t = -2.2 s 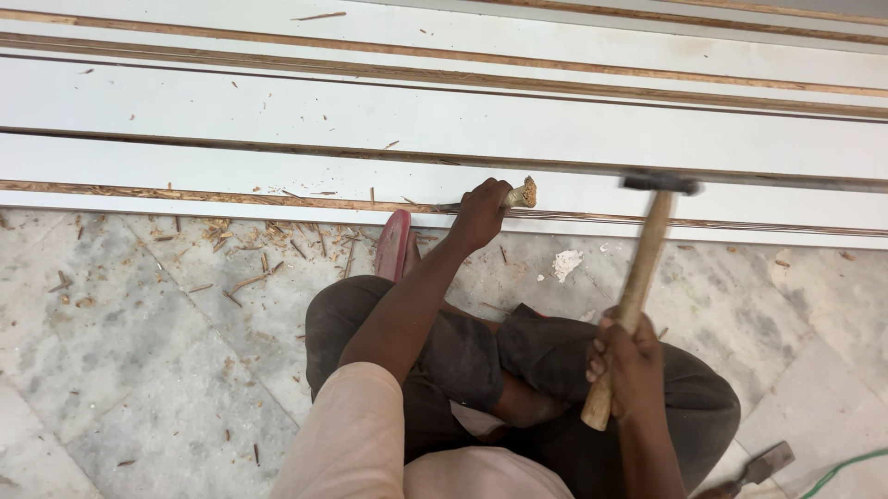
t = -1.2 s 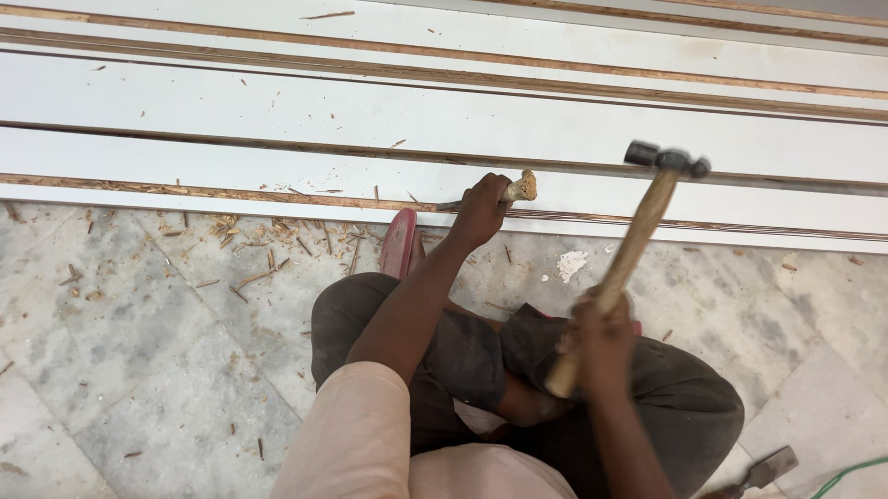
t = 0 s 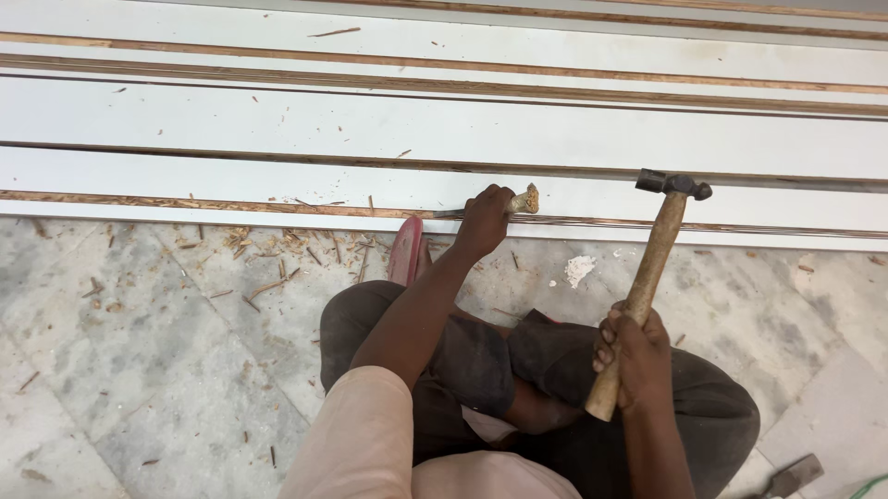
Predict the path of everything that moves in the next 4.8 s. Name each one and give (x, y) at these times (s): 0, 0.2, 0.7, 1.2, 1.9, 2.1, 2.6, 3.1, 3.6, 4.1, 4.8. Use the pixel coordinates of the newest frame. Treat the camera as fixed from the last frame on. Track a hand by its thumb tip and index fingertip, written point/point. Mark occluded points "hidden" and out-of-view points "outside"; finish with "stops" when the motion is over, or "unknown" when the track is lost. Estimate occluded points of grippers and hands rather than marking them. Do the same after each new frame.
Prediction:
ball-peen hammer with wooden handle: (648, 274) (647, 285) (562, 284) (688, 262) (556, 277) (564, 285) (672, 267) (631, 266) (630, 268) (577, 289) (606, 304)
narrow chisel with mushroomed pale wooden handle: (495, 207) (495, 204) (476, 199) (493, 201) (481, 206) (475, 199) (500, 205) (498, 207) (500, 210) (505, 213) (522, 226)
left hand: (507, 213)/(511, 201) (509, 208)/(512, 198) (492, 203)/(495, 192) (509, 206)/(509, 195) (495, 210)/(501, 199) (487, 202)/(492, 194) (516, 208)/(517, 197) (516, 210)/(515, 201) (513, 216)/(515, 205) (511, 216)/(519, 207) (531, 231)/(545, 219)
right hand: (614, 314)/(614, 314) (614, 324)/(614, 326) (545, 321)/(547, 322) (639, 311)/(641, 303) (543, 315)/(548, 314) (552, 325)/(553, 322) (633, 318)/(636, 309) (596, 313)/(600, 308) (577, 319)/(581, 320) (559, 328)/(562, 323) (584, 329)/(583, 332)

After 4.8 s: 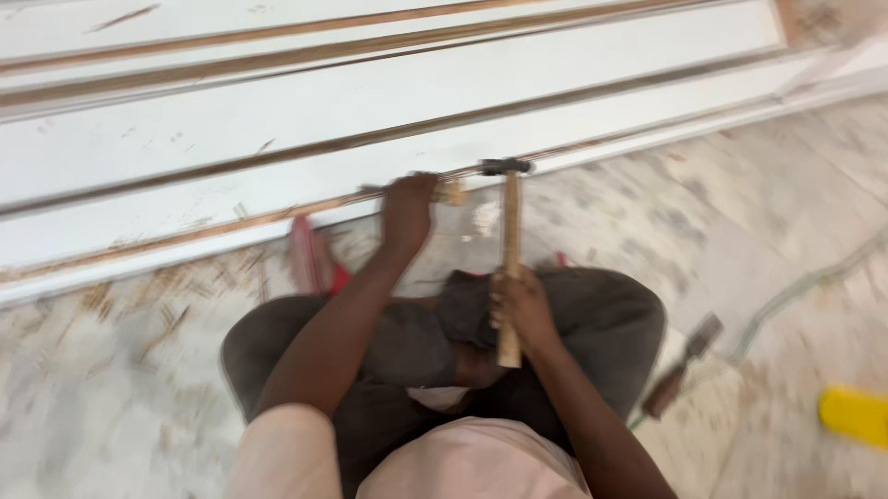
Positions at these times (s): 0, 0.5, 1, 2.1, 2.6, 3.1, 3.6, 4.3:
narrow chisel with mushroomed pale wooden handle: (415, 190) (423, 190) (376, 150) (371, 156) (372, 158) (360, 154) (350, 165) (342, 181)
left hand: (425, 193)/(436, 177) (435, 195)/(442, 183) (402, 148)/(390, 131) (388, 158)/(379, 148) (389, 160)/(378, 150) (376, 153)/(364, 151) (378, 164)/(353, 148) (373, 177)/(344, 153)

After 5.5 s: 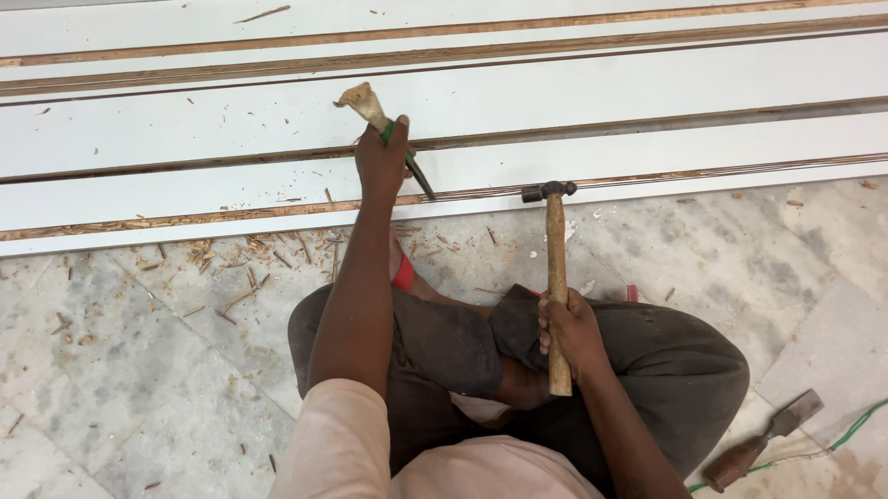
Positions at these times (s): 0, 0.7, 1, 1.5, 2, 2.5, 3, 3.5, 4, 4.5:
ball-peen hammer with wooden handle: (556, 269) (554, 268) (555, 268) (564, 236) (595, 226) (585, 223) (587, 238) (594, 259) (634, 242) (664, 262)
narrow chisel with mushroomed pale wooden handle: (391, 139) (440, 168) (449, 169) (462, 169) (469, 169) (468, 157) (476, 167) (482, 180) (487, 188) (485, 187)
left hand: (406, 121)/(405, 136) (470, 177)/(457, 174) (474, 184)/(457, 181) (475, 185)/(464, 180) (481, 185)/(466, 178) (477, 184)/(464, 178) (483, 188)/(469, 179) (490, 182)/(490, 178) (499, 192)/(499, 190) (489, 188)/(489, 186)
right hand: (541, 300)/(543, 301) (541, 298)/(541, 300) (542, 298)/(542, 300) (550, 302)/(554, 289) (591, 313)/(607, 289) (576, 298)/(588, 288) (570, 303)/(577, 296) (575, 314)/(581, 311) (599, 299)/(603, 293) (623, 308)/(623, 305)

